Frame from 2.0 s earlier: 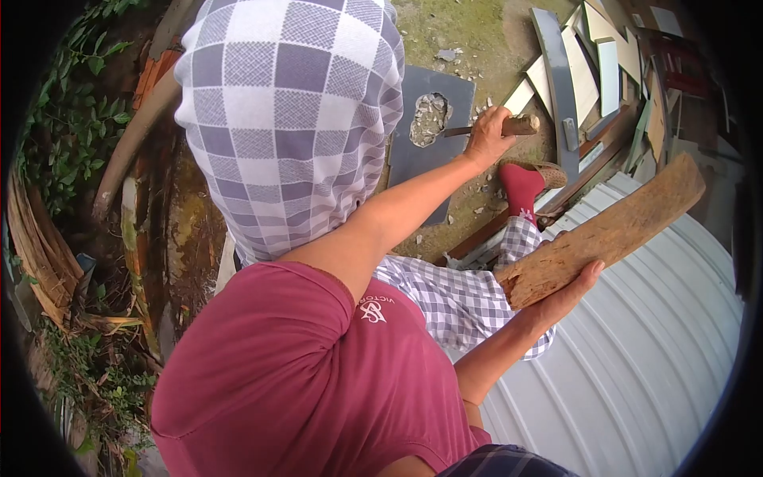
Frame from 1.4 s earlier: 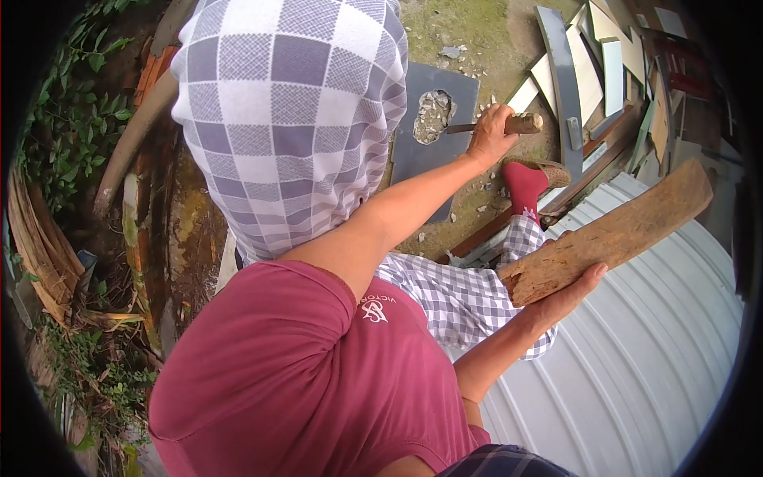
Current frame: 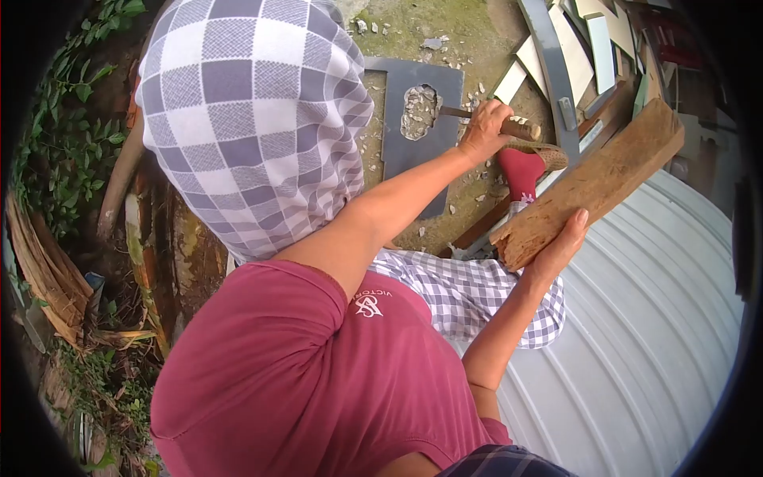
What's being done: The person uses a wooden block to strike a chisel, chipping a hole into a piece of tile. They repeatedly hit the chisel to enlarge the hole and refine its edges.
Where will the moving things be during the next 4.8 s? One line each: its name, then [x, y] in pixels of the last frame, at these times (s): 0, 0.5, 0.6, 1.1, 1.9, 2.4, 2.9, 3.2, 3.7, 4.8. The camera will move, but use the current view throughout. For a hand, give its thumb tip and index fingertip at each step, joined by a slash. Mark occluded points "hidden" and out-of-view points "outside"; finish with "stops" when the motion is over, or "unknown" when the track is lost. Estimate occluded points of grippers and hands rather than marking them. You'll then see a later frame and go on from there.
wooden-handled chisel: [489, 122] [486, 135] [486, 136] [482, 134] [481, 133] [481, 135] [470, 133] [494, 138] [483, 136] [472, 102]
long wooden block: [590, 186] [530, 216] [526, 214] [521, 206] [516, 202] [514, 195] [506, 201] [580, 226] [520, 223] [504, 208]
left hand: [507, 133]/[507, 115] [513, 148]/[505, 127] [513, 147]/[504, 130] [507, 145]/[500, 127] [508, 144]/[499, 125] [506, 145]/[501, 128] [496, 137]/[490, 124] [518, 151]/[513, 134] [507, 145]/[501, 129] [498, 113]/[492, 96]
right hand: [579, 210]/[570, 191] [533, 231]/[524, 216] [529, 228]/[520, 213] [522, 218]/[516, 205] [519, 214]/[514, 203] [531, 217]/[522, 205] [521, 215]/[510, 205] [574, 248]/[558, 226] [526, 241]/[512, 224] [509, 222]/[500, 208]

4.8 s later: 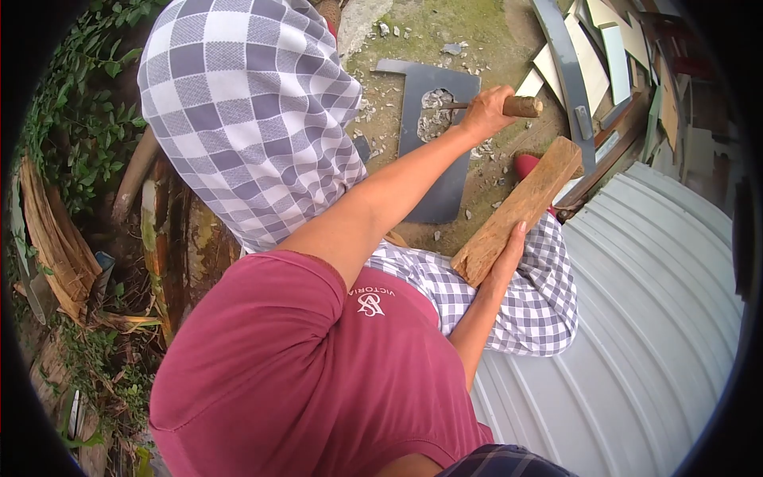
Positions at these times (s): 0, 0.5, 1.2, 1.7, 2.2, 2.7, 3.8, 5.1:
wooden-handled chisel: [489, 105] [478, 100] [483, 95] [504, 115] [436, 33] [390, 135] [428, 90] [430, 192]
long wooden block: [519, 211] [516, 208] [513, 207] [514, 207] [526, 231] [523, 229] [516, 224] [510, 221]
dark gray tile with a hole: [436, 143] [436, 143] [436, 143] [436, 143] [436, 143] [436, 150] [464, 122] [459, 111]
left hand: [514, 116]/[508, 98] [503, 110]/[498, 93] [510, 104]/[503, 87] [526, 129]/[523, 110] [468, 19]/[453, 18] [410, 121]/[403, 123] [453, 80]/[443, 78] [444, 207]/[440, 192]
right hand: [524, 225]/[515, 213] [522, 222]/[513, 210] [519, 219]/[511, 208] [519, 218]/[511, 208] [546, 242]/[516, 222] [545, 239]/[513, 221] [538, 236]/[507, 219] [533, 229]/[499, 218]

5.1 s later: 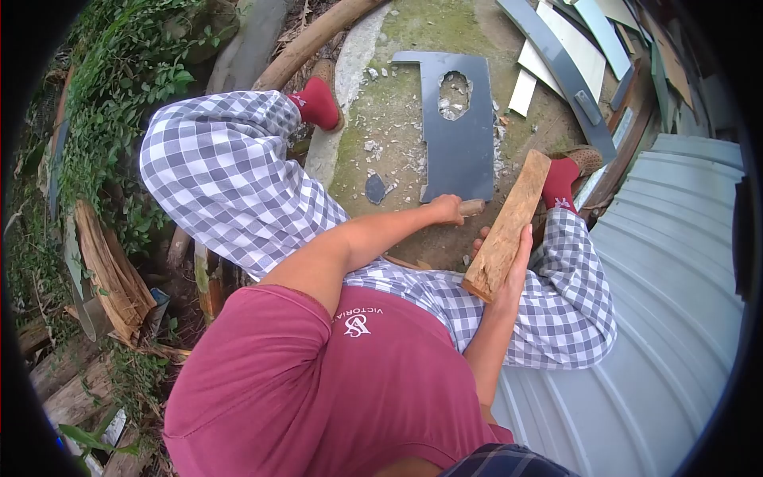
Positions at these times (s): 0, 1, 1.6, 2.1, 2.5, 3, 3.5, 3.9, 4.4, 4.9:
wooden-handled chisel: [445, 212] [427, 146] [415, 153] [436, 131] [447, 117] [441, 123] [451, 154] [439, 120] [448, 126] [421, 128]
dark gray tile with a hole: [457, 126] [458, 98] [459, 99] [475, 94] [483, 93] [471, 97] [467, 121] [468, 129] [463, 129] [430, 129]
left hand: [459, 225]/[456, 211] [452, 137]/[442, 130] [441, 146]/[432, 148] [467, 139]/[456, 137] [475, 111]/[459, 98] [463, 128]/[458, 110] [470, 156]/[465, 139] [465, 129]/[461, 113] [469, 151]/[472, 131] [449, 147]/[444, 126]

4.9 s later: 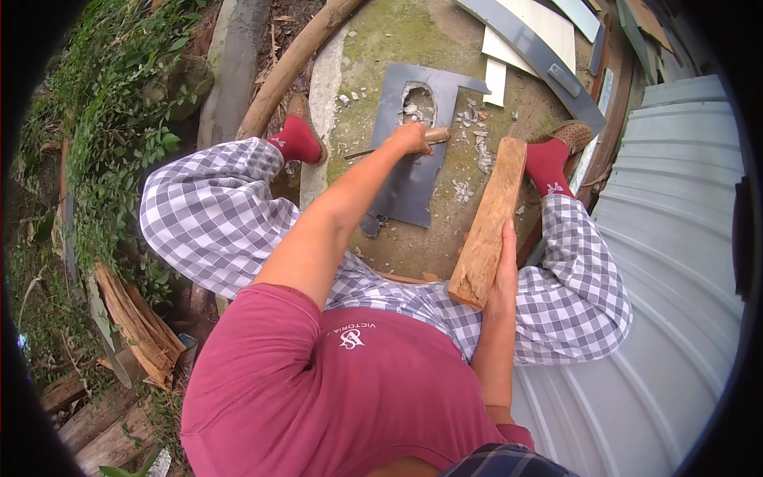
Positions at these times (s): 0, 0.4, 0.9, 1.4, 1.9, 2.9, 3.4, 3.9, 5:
wooden-handled chisel: [401, 144] [414, 152] [363, 83] [366, 92] [368, 93] [388, 102] [360, 96] [345, 92] [353, 95]
long wooden block: [490, 222] [490, 223] [488, 223] [486, 222] [484, 222] [343, 71] [386, 91] [468, 168] [464, 185]
dark gray tile with a hole: [410, 143] [419, 153] stops
left hand: [431, 157]/[422, 137] [443, 156]/[425, 148] [387, 64]/[375, 68] [377, 65]/[358, 65] [381, 67]/[362, 65] [391, 81]/[378, 80] [367, 81]/[355, 81] [349, 75]/[338, 76] [360, 76]/[345, 78]
right hand: [515, 223]/[484, 222] [514, 224]/[485, 222] [514, 223]/[484, 222] [510, 222]/[482, 224] [508, 221]/[480, 223] [328, 75]/[365, 56] [385, 97]/[407, 91] [473, 190]/[478, 178] [468, 193]/[470, 190]

